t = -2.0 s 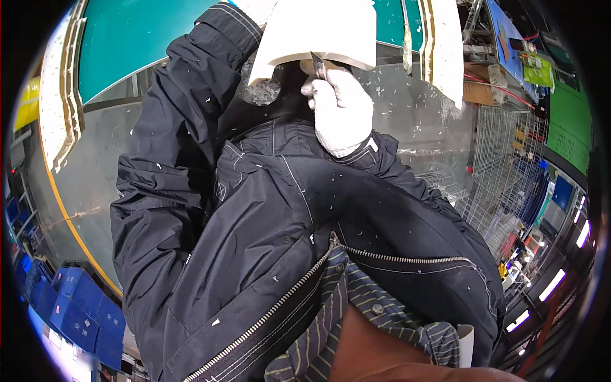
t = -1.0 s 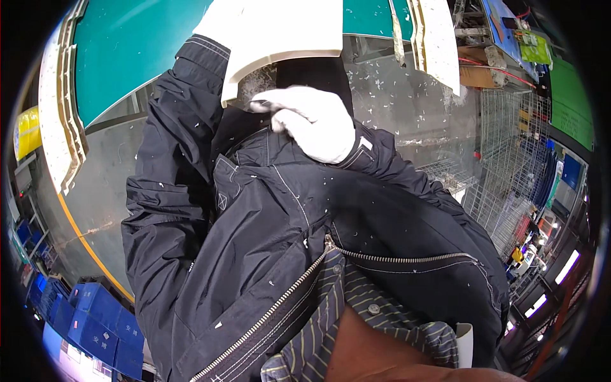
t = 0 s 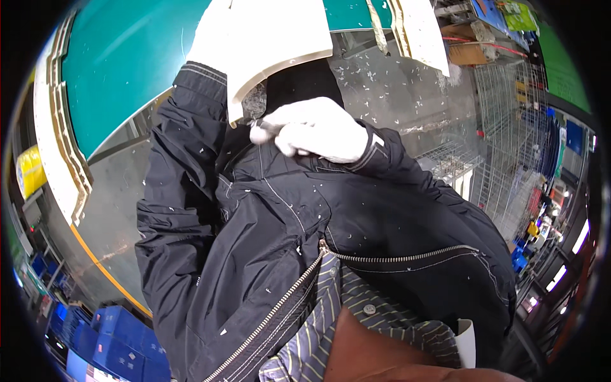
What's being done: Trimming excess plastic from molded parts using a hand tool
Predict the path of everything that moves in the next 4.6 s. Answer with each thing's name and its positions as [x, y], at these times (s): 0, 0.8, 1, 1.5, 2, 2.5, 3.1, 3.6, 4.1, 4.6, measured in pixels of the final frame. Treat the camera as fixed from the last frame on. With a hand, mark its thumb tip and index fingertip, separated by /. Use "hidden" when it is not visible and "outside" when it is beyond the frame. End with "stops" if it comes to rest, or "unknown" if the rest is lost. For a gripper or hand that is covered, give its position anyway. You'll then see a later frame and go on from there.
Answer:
long white molded plastic part: [275, 31] [283, 22] [274, 29] [223, 56] [228, 66] [222, 66] [230, 59] [224, 49] [219, 55] [219, 57]
small metal trimming knife: [254, 123] [394, 42] [357, 54] [260, 103] [257, 90] [253, 52] [262, 82] [266, 47] [245, 74] [256, 108]
left hand: outside outside outside [210, 31]/[234, 34] [207, 45]/[235, 50] [200, 47]/[231, 56] [206, 48]/[239, 59] [207, 37]/[234, 43] [195, 43]/[229, 62] [196, 55]/[225, 64]
right hand: [290, 127]/[265, 124] [378, 60]/[372, 42] [351, 70]/[341, 52] [280, 111]/[264, 94] [274, 101]/[259, 89] [268, 59]/[251, 61] [270, 86]/[261, 98] [280, 56]/[266, 69] [254, 79]/[241, 83] [276, 119]/[272, 133]

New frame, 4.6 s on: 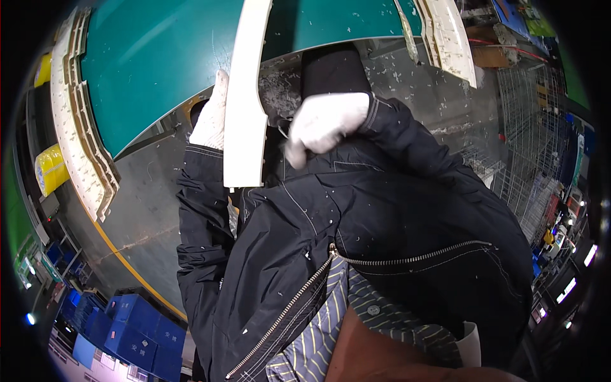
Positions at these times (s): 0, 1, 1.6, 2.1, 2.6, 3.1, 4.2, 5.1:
long white molded plastic part: [244, 74] [224, 105] [240, 110] [237, 119] [239, 123] [232, 134] [227, 134] [232, 130]
small metal trimming knife: [283, 131] [257, 34] [255, 47] [246, 60] [248, 83] [248, 130] [247, 92] [254, 137]
left hand: [221, 73]/[251, 82] [205, 123]/[226, 138] [214, 169]/[229, 175] [219, 130]/[243, 141] [225, 139]/[245, 150] [220, 145]/[245, 140] [213, 131]/[240, 144] [222, 139]/[241, 154]
right hand: [302, 144]/[298, 155] [268, 45]/[257, 54] [249, 67]/[260, 68] [257, 71]/[251, 72] [257, 94]/[250, 101] [259, 131]/[259, 141] [260, 101]/[252, 105] [268, 149]/[269, 152]

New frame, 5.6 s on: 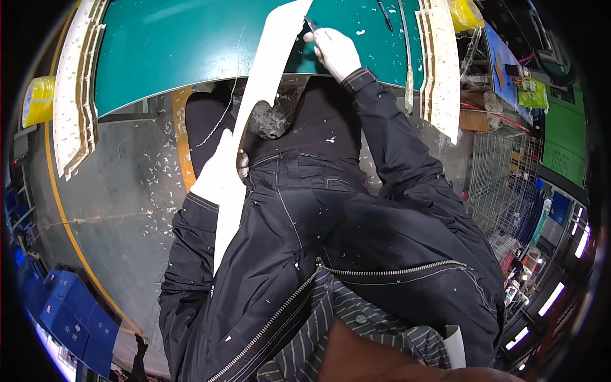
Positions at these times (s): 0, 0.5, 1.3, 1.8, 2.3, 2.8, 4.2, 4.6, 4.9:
long white molded plastic part: [243, 119] [243, 116] [245, 115] [242, 118] [242, 112] [250, 97] [255, 149] [249, 149] [247, 154]
small metal trimming knife: [311, 27] [283, 104] [313, 20] [283, 95] [291, 97] [388, 45] [297, 89] [349, 48] [281, 44]
left hand: [226, 131]/[237, 152] [225, 134]/[236, 154] [225, 132]/[237, 154] [226, 132]/[238, 152] [219, 133]/[232, 151] [183, 149]/[183, 167] [210, 153]/[209, 154] [204, 153]/[198, 159] [206, 162]/[199, 171]
right hand: [317, 34]/[307, 42] [293, 107]/[288, 109] [317, 29]/[307, 35] [290, 104]/[281, 109] [292, 111]/[283, 117] [362, 55]/[353, 45] [306, 102]/[298, 90] [328, 60]/[323, 54] [268, 64]/[259, 65]

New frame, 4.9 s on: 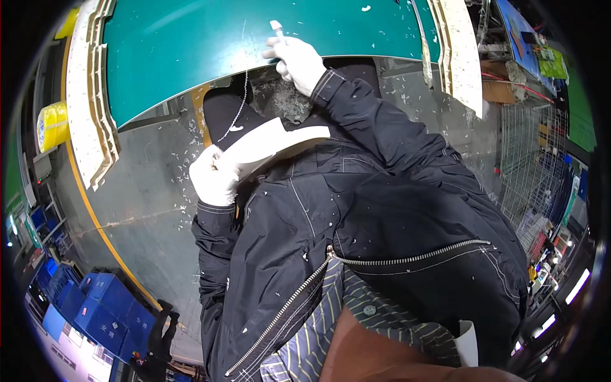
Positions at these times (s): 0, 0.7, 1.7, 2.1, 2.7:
long white molded plastic part: [265, 145] [264, 149] [89, 228] [92, 236] [142, 205]
small metal trimming knife: [280, 33] [233, 104] [370, 21] [302, 120] [366, 25]
right hand: [273, 54]/[264, 57] [254, 106]/[247, 107] [375, 30]/[370, 21] [325, 110]/[312, 106] [286, 68]/[279, 56]

